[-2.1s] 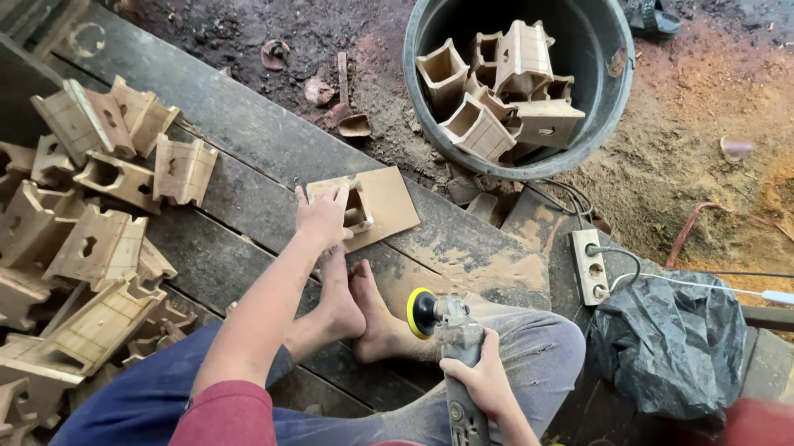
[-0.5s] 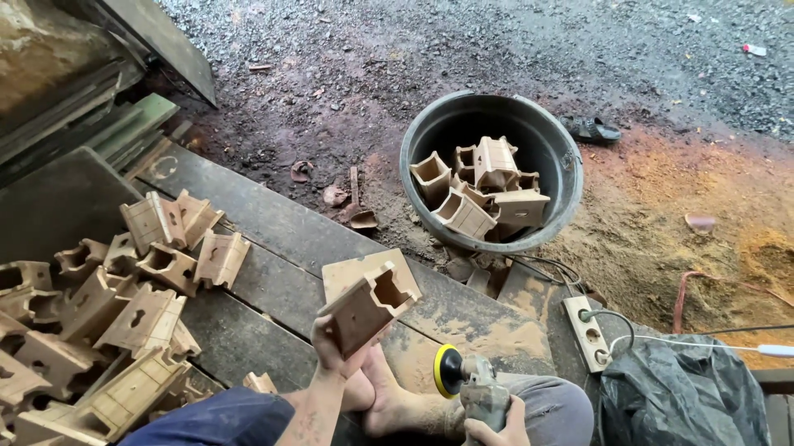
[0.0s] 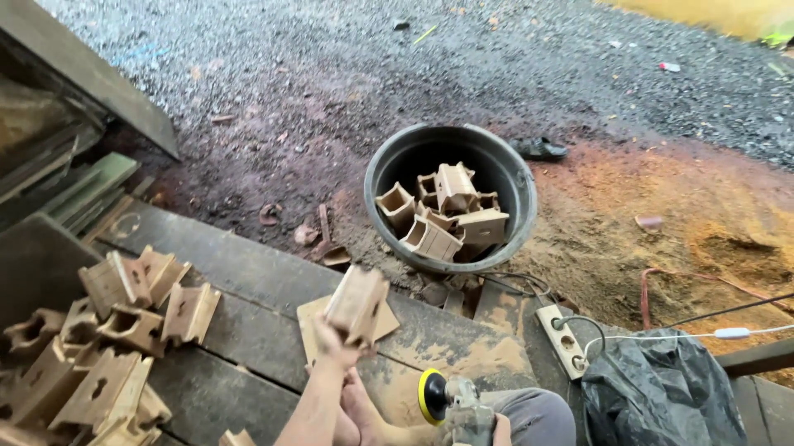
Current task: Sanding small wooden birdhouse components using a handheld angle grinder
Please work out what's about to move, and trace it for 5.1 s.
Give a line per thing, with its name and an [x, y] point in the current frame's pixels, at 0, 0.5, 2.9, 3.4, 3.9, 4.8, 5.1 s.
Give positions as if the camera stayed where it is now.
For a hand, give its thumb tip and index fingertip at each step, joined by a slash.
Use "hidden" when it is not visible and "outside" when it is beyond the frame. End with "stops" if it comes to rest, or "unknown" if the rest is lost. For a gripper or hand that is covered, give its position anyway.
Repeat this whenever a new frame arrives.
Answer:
angle grinder with yellow sanding pad: [481, 408] [505, 391] hidden hidden hidden [443, 407] [438, 412]
hollow wooden birdhouse body: [355, 306] [463, 171] stops
hollow wooden birdhouse body: [236, 440] hidden [307, 358] [336, 368] [356, 375] [359, 396] [362, 395]
left hand: [329, 304]/[352, 304] [347, 183]/[349, 179] [298, 351]/[306, 314] unknown

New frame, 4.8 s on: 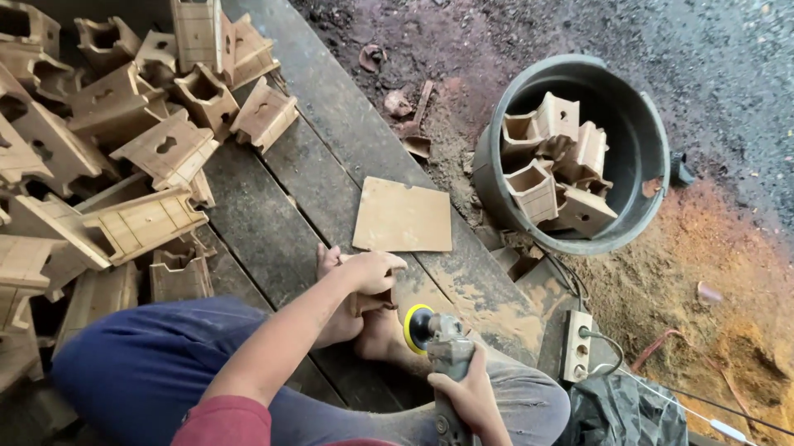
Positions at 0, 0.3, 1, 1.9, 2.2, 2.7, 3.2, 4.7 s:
angle grinder with yellow sanding pad: [449, 351] [440, 350] [430, 339] [437, 336] [436, 342] [456, 340] [443, 340] [441, 338]
hollow wooden birdhouse body: [373, 292] [373, 292] [368, 280] stops
left hand: [387, 276]/[403, 270] [401, 274]/[398, 281] [406, 272]/[404, 277] [415, 272]/[413, 278] [417, 275]/[413, 279] stops
right hand: [436, 377]/[471, 342] [428, 376]/[461, 336] [419, 366]/[451, 330] [426, 367]/[459, 331] [427, 369]/[458, 332] [440, 363]/[471, 340] [432, 365]/[463, 336] [429, 364]/[457, 338]

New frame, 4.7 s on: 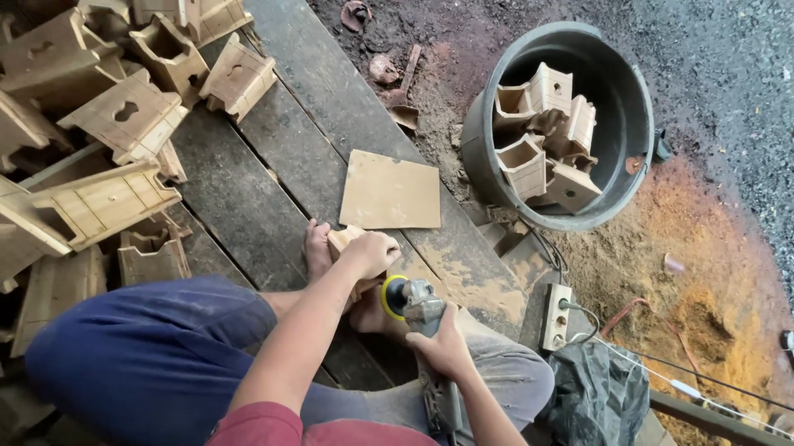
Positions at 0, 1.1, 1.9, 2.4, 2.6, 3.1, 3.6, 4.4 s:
angle grinder with yellow sanding pad: [424, 312] [429, 313] [401, 330] [402, 327] [413, 330] [402, 332] [412, 331] [405, 333]
right hand: [413, 338]/[440, 311] [417, 337]/[445, 310] [392, 361]/[416, 325] [393, 355]/[418, 323] [402, 356]/[427, 328] [393, 357]/[417, 326] [399, 359]/[425, 328] [392, 359]/[420, 330]

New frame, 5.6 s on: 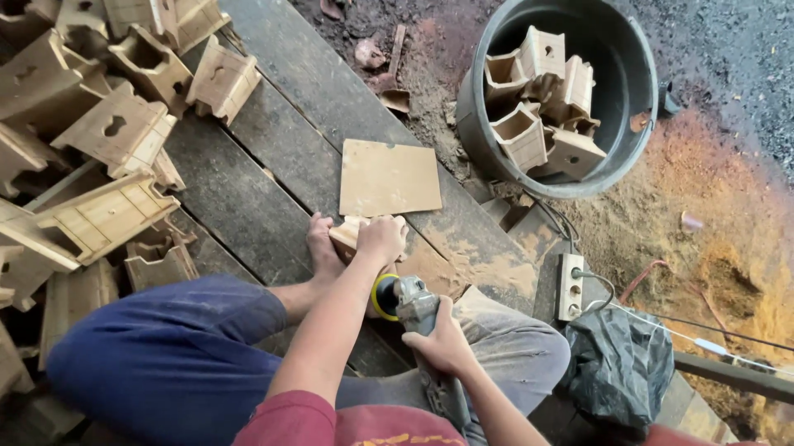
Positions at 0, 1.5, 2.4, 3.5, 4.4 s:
angle grinder with yellow sanding pad: [418, 310] [459, 319] [432, 306] [452, 303] [435, 304]
hollow wooden birdhouse body: [354, 238] [380, 251] [368, 262] [376, 266] [366, 250]
left hand: [405, 229]/[399, 230] [372, 234]/[366, 227] [402, 240]/[396, 245] [403, 240]/[397, 247] [407, 240]/[406, 245]
right hand: [410, 337]/[435, 307] [447, 343]/[473, 317] [425, 335]/[448, 301] [437, 325]/[472, 299] [421, 330]/[452, 300]

